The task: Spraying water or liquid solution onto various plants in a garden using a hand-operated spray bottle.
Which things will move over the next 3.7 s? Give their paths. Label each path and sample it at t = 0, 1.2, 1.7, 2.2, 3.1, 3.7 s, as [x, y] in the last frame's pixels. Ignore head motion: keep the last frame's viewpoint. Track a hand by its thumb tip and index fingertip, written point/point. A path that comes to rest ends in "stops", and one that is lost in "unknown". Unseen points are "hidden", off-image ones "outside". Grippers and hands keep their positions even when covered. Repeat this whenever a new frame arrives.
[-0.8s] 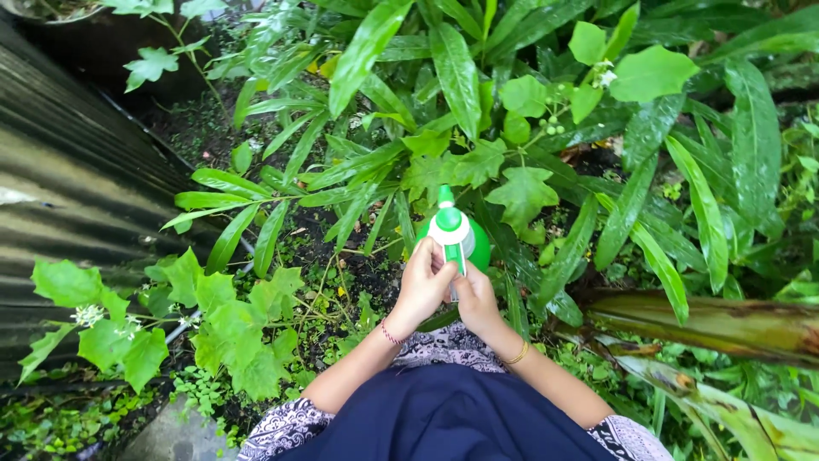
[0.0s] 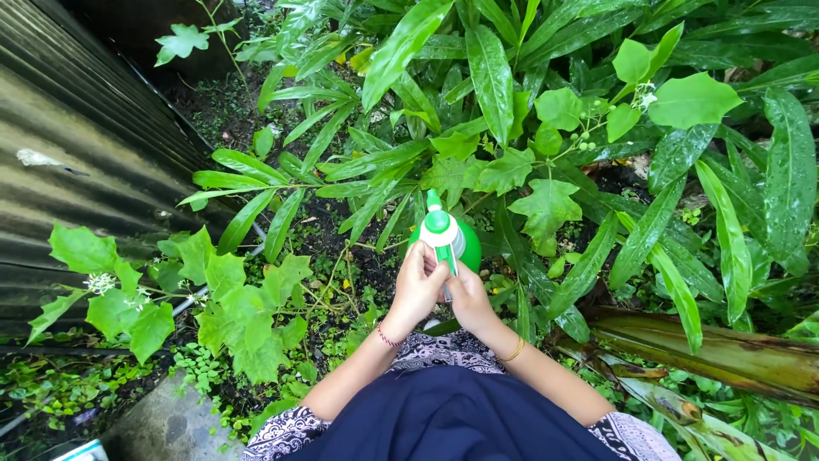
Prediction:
green and white spray bottle: [444, 243] [424, 252] [421, 253] [431, 251] [456, 253] [464, 252]
left hand: [448, 270]/[439, 268] [430, 274]/[420, 274] [428, 275]/[417, 275] [434, 274]/[424, 274] [456, 279]/[447, 278] [464, 276]/[454, 276]
right hand: [445, 270]/[433, 282] [428, 276]/[415, 286] [424, 278]/[412, 289] [430, 277]/[414, 285] [456, 279]/[441, 289] [461, 282]/[447, 290]

